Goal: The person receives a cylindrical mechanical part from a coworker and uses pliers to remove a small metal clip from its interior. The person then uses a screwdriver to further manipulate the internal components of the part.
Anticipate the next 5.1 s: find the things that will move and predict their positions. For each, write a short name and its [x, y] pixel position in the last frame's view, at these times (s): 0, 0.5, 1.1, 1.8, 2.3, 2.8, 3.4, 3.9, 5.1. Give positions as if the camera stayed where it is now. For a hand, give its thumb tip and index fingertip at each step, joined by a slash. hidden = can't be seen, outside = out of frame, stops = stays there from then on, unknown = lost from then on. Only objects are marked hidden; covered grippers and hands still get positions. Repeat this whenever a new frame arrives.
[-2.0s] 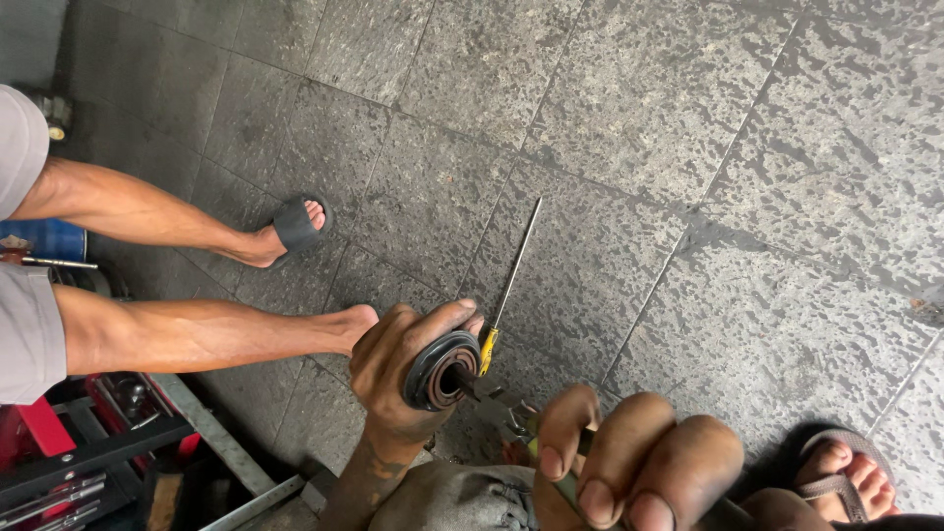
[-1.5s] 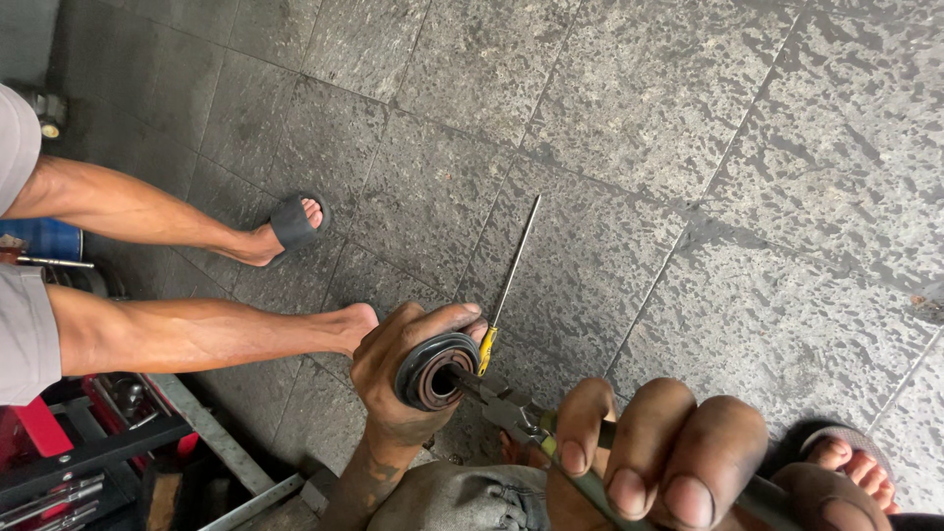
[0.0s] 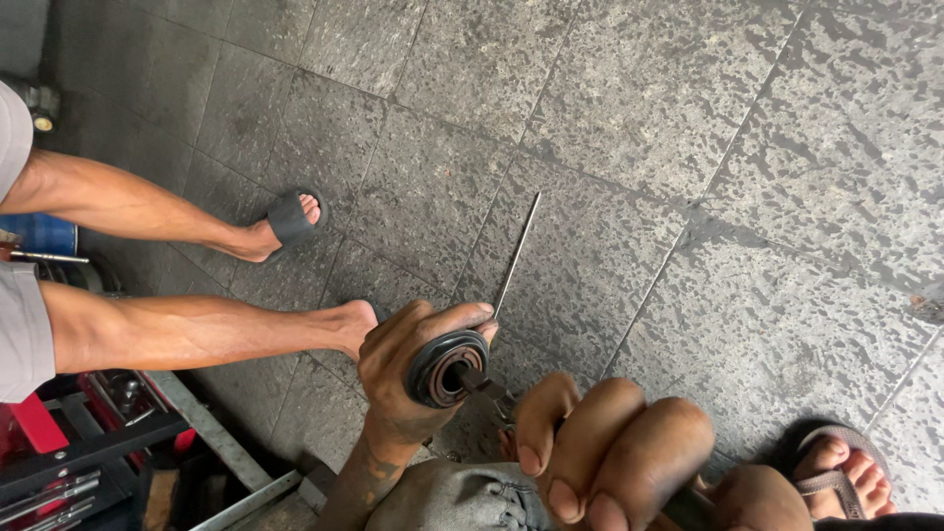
cylindrical metal part with black collar: [447, 370] [445, 359] [454, 361] [469, 352] [465, 352] [458, 362] [462, 363] [458, 350] [475, 352]
green-handled needle-nose pliers: [506, 404] [524, 413] [530, 404] [487, 374] [512, 385] [517, 392] [512, 397] [497, 387] [484, 368]
left hand: [498, 335]/[478, 310] [503, 332]/[482, 301] [504, 329]/[483, 301] [516, 330]/[504, 303] [512, 330]/[499, 300] [513, 344]/[497, 312] [512, 339]/[498, 312] [508, 329]/[494, 300] [524, 339]/[515, 307]
right hand: [617, 513]/outside outside [717, 529]/outside [734, 493]/[652, 494] [760, 505]/[703, 518] [822, 485]/[760, 505] [666, 513]/outside [593, 500]/[671, 520] [660, 513]/[620, 510]

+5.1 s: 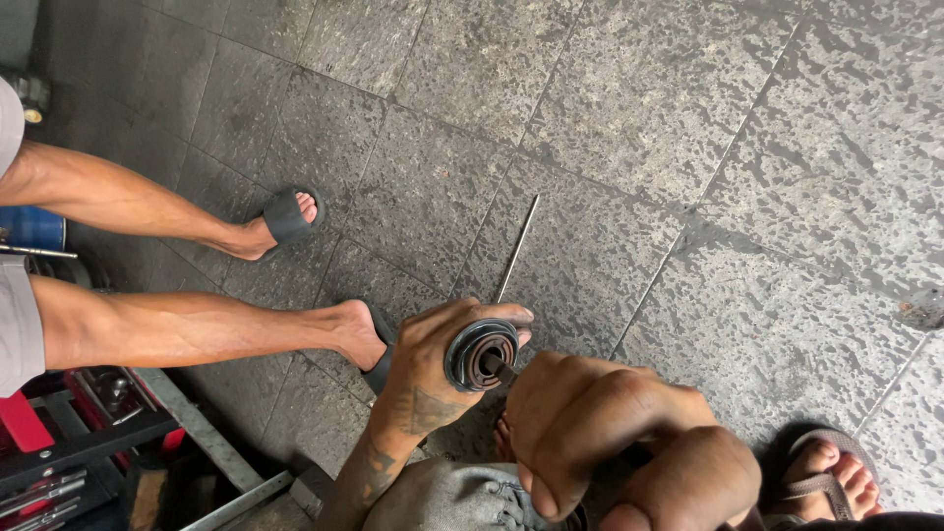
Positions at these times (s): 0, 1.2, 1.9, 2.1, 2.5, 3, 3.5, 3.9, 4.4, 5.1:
cylindrical metal part with black collar: [482, 355] [478, 349] [464, 341] stops
green-handled needle-nose pliers: [506, 376] [545, 403] [557, 400] [556, 396] [525, 392] [565, 397] [557, 386] [547, 385] stops
left hand: [530, 343]/[522, 311] [526, 336]/[519, 300] [513, 325]/[496, 285] [512, 326]/[497, 287] [515, 326]/[500, 285] [508, 321]/[493, 287] stops
right hand: [684, 520]/[642, 517] outside/[689, 525] [663, 412]/[702, 471] [774, 399]/[797, 451] outside [834, 484]/[852, 513] [868, 489]/[825, 485] [846, 475]/[773, 499] [870, 475]/[780, 512] [835, 503]/[781, 530]

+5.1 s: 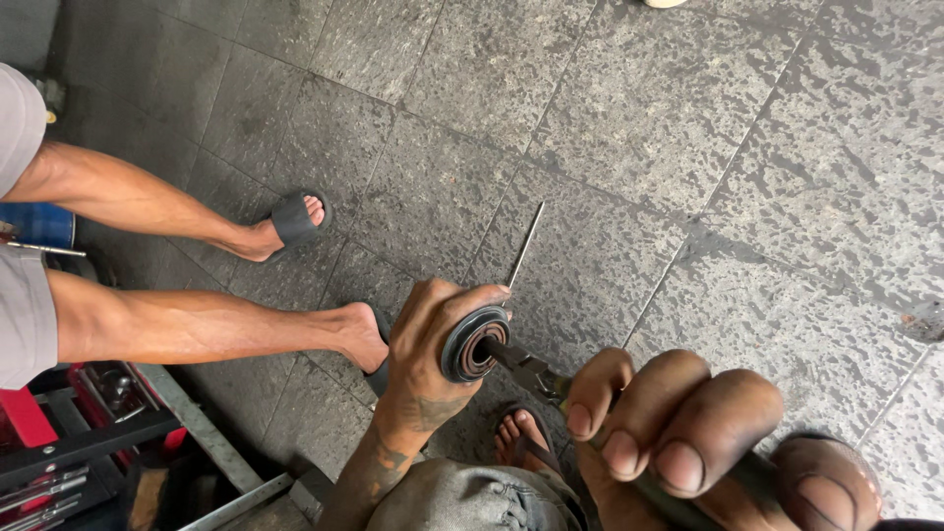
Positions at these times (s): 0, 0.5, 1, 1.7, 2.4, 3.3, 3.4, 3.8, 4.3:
green-handled needle-nose pliers: [555, 388] [535, 377] [537, 376] [536, 374] [535, 371] [543, 379] [536, 380] [507, 367] [506, 388]
right hand: [836, 504]/[784, 527] [805, 457]/[724, 500] [812, 511]/[724, 484] [794, 471]/[713, 504] [806, 492]/[710, 482] [782, 513]/outside [664, 512]/[680, 530] outside/[604, 525] [628, 507]/[569, 500]

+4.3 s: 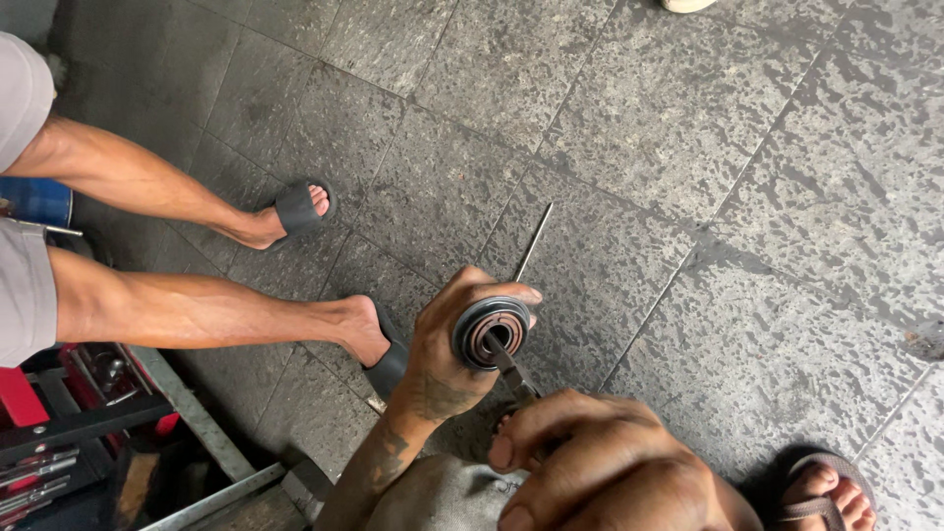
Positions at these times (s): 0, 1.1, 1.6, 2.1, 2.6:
cylindrical metal part with black collar: [491, 332] [543, 427] [542, 442] [527, 436] [525, 429]
green-handled needle-nose pliers: [524, 391] [666, 454] [594, 453] [573, 464] [559, 462]
left hand: [527, 326]/[529, 293] [557, 470]/[575, 453] [551, 484]/[567, 472] [756, 451]/[763, 463] [768, 412]/[763, 437]
right hand: [648, 516]/[585, 507] [939, 490]/[895, 522] [778, 468]/[777, 528] [674, 423]/[702, 420] [713, 419]/[693, 445]

